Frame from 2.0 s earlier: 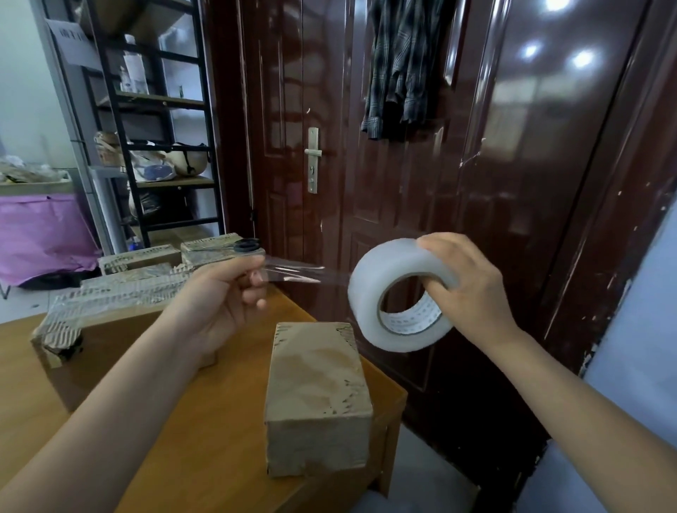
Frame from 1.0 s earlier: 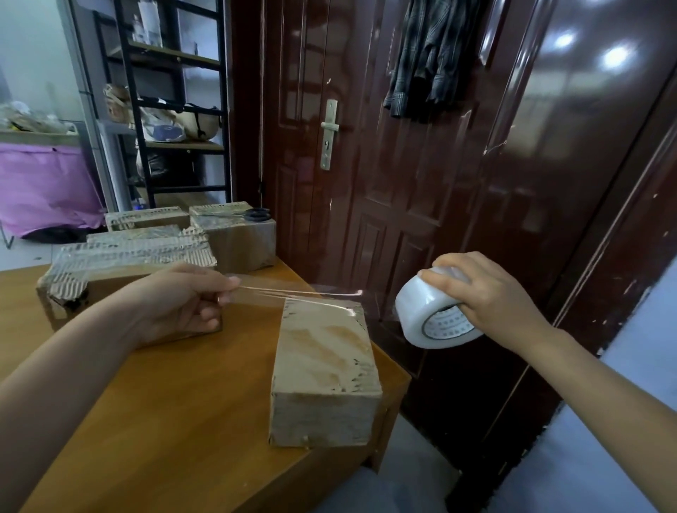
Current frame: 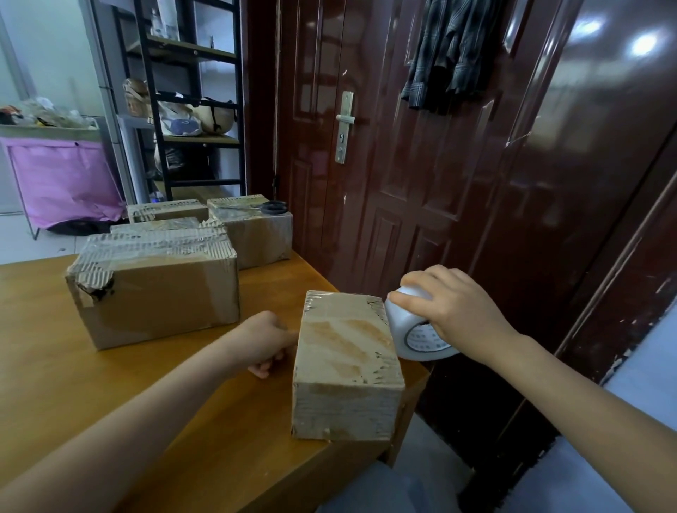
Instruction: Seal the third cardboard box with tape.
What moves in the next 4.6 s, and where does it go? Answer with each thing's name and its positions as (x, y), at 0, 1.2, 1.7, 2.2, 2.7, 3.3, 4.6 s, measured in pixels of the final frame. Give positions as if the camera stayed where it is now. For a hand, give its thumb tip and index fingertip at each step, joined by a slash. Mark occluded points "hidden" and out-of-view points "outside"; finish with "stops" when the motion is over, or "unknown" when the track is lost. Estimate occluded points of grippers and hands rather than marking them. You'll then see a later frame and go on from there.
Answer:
roll of clear packing tape: (423, 325) (438, 312) (434, 304) (429, 297) (403, 271) (330, 235) (326, 234)
small cardboard box: (346, 365) (358, 339) (340, 327) (323, 316) (330, 337) (299, 329) (305, 329)
left hand: (304, 333)/(289, 351) (304, 296)/(313, 315) unknown
right hand: (439, 306)/(399, 290) (455, 300)/(422, 267) unknown

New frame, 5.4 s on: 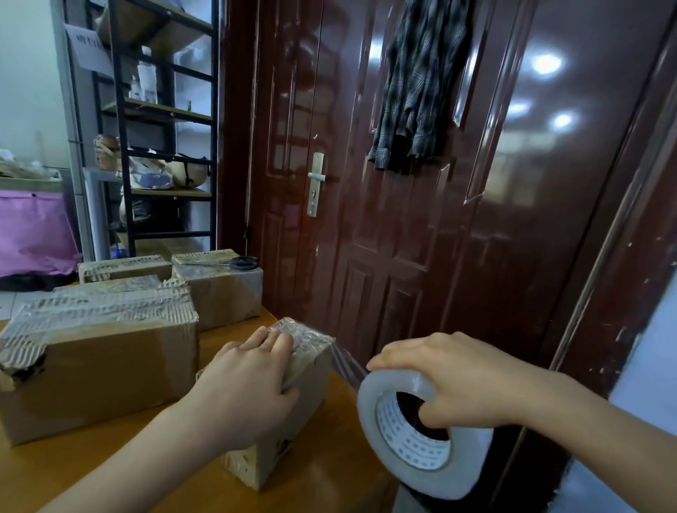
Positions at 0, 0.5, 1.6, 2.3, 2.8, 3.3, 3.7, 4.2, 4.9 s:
roll of clear packing tape: (424, 432) (424, 438) (408, 376) (360, 338) (354, 332) (408, 421) (434, 467) (404, 371) (343, 323)
small cardboard box: (280, 402) (274, 405) (287, 391) (279, 401) (278, 407) (286, 406) (287, 410) (281, 392) (269, 391)
left hand: (306, 374)/(299, 340) (315, 371)/(313, 315) (303, 346)/(308, 324) (320, 371)/(320, 317) (322, 391)/(320, 319) (324, 391)/(317, 326) (325, 395)/(320, 333) (301, 348)/(300, 358) (303, 361)/(294, 303)
right hand: (420, 408)/(360, 373) (420, 416)/(355, 366) (405, 351)/(347, 302) (355, 295)/(342, 276) (364, 327)/(341, 260) (401, 404)/(346, 343) (416, 449)/(356, 402) (393, 351)/(334, 313) (337, 288)/(332, 256)

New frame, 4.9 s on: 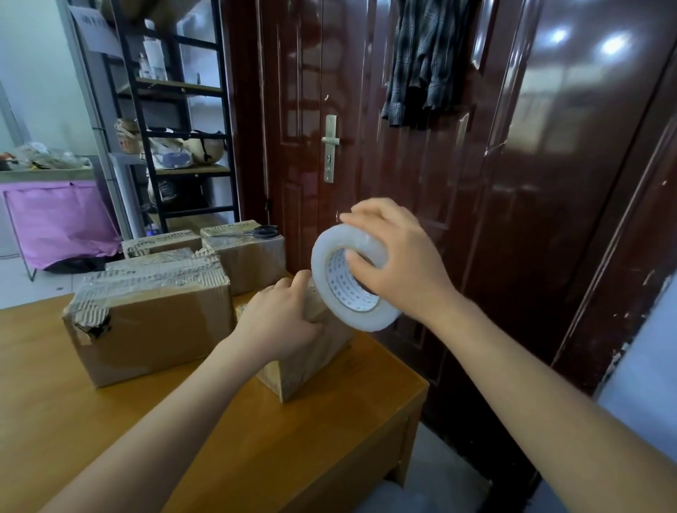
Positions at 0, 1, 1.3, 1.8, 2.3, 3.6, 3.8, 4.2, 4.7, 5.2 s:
roll of clear packing tape: (357, 277) (446, 375) (415, 361) (408, 359) (320, 244) (441, 380) (423, 367) (402, 334) (393, 331) (413, 368)
small cardboard box: (296, 341) (308, 329) (309, 350) (308, 354) (291, 338) (301, 332) (311, 347) (304, 351) (306, 354) (312, 350)
left hand: (325, 314)/(313, 263) (323, 305)/(308, 271) (310, 309)/(308, 303) (346, 348)/(324, 309) (299, 304)/(297, 298) (314, 293)/(289, 308) (310, 294)/(306, 321) (308, 300)/(321, 293) (338, 367)/(327, 281) (326, 352)/(330, 291)
right hand: (349, 245)/(343, 216) (437, 359)/(375, 328) (407, 346)/(352, 322) (400, 348)/(344, 307) (336, 252)/(316, 193) (431, 365)/(366, 327) (411, 342)/(357, 313) (368, 302)/(334, 262) (395, 351)/(435, 287) (430, 388)/(421, 313)

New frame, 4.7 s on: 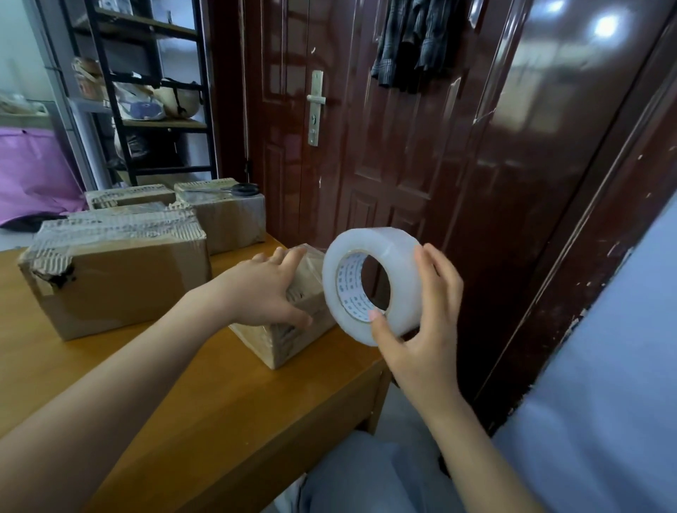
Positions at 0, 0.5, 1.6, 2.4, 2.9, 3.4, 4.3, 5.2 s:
roll of clear packing tape: (373, 286) (391, 322) (399, 338) (376, 251) (362, 245) (367, 246) (430, 347) (383, 254)
small cardboard box: (286, 310) (292, 307) (291, 301) (313, 321) (320, 323) (325, 324) (306, 297) (297, 304)
left hand: (318, 323)/(309, 239) (306, 309)/(311, 250) (279, 273)/(303, 238) (316, 277)/(314, 279) (353, 318)/(327, 256) (359, 319)/(325, 261) (298, 260)/(305, 273) (302, 269)/(301, 264)
right hand: (375, 305)/(418, 244) (406, 342)/(402, 270) (390, 327)/(334, 295) (338, 207)/(321, 173) (377, 198)/(363, 184) (374, 263)/(385, 205) (427, 335)/(361, 298) (347, 230)/(325, 172)

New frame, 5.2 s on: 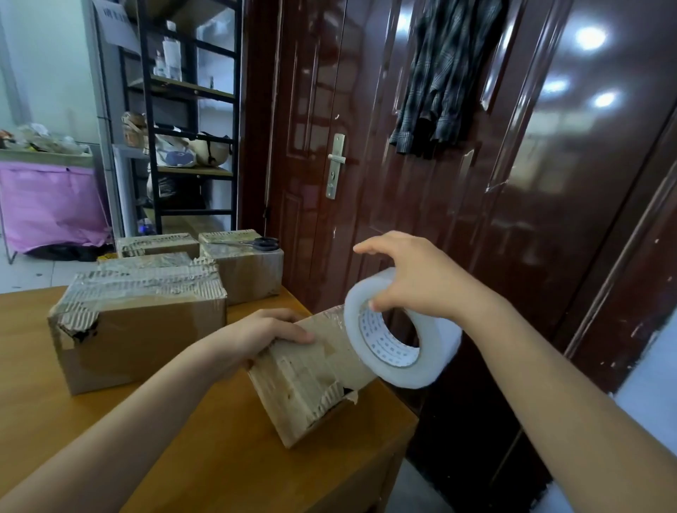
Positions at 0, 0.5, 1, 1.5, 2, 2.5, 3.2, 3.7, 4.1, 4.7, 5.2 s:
roll of clear packing tape: (401, 329) (353, 297) (357, 308) (495, 499) (415, 418) (397, 393) (343, 290) (320, 280) (328, 288) (486, 489) (436, 449)
small cardboard box: (311, 373) (311, 375) (313, 377) (323, 374) (308, 362) (308, 363) (287, 354) (285, 361) (290, 359) (308, 355) (303, 361)
left hand: (319, 338)/(317, 329) (330, 344)/(314, 310) (328, 376)/(317, 313) (338, 377)/(319, 319) (299, 328)/(308, 316) (336, 352)/(310, 327) (284, 310)/(284, 323) (315, 352)/(292, 295) (315, 350)/(289, 296) (327, 348)/(305, 310) (301, 334)/(301, 333)
right hand: (366, 302)/(348, 243) (369, 260)/(361, 243) (372, 316)/(361, 251) (485, 476)/(404, 425) (406, 402)/(354, 350) (372, 363)/(374, 336) (341, 278)/(334, 231) (323, 291)/(351, 252) (330, 302)/(329, 243) (475, 465)/(401, 404) (423, 423)/(362, 363)

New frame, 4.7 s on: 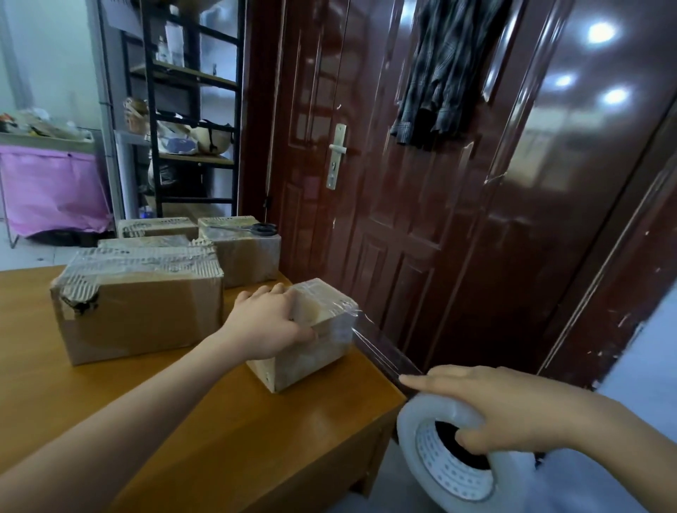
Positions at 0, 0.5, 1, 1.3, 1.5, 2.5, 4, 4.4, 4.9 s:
roll of clear packing tape: (464, 458) (419, 423) (421, 413) (416, 372) (396, 337) (331, 271) (350, 355) (354, 360) (369, 359)
small cardboard box: (301, 334) (295, 339) (304, 350) (309, 341) (299, 333) (283, 341) (296, 314) (290, 311) (289, 304)
left hand: (319, 328)/(300, 292) (294, 312)/(295, 313) (329, 350)/(312, 302) (323, 315)/(319, 291) (308, 304)/(305, 293) (307, 360)/(290, 286) (295, 322)/(309, 276) (287, 318)/(301, 273) (321, 304)/(323, 285)
right hand: (456, 437)/(388, 380) (408, 397)/(352, 341) (407, 393)/(362, 353) (394, 347)/(357, 302) (367, 307)/(342, 266) (327, 287)/(362, 254) (352, 354)/(349, 293) (351, 353)/(332, 292) (317, 263)/(316, 241)

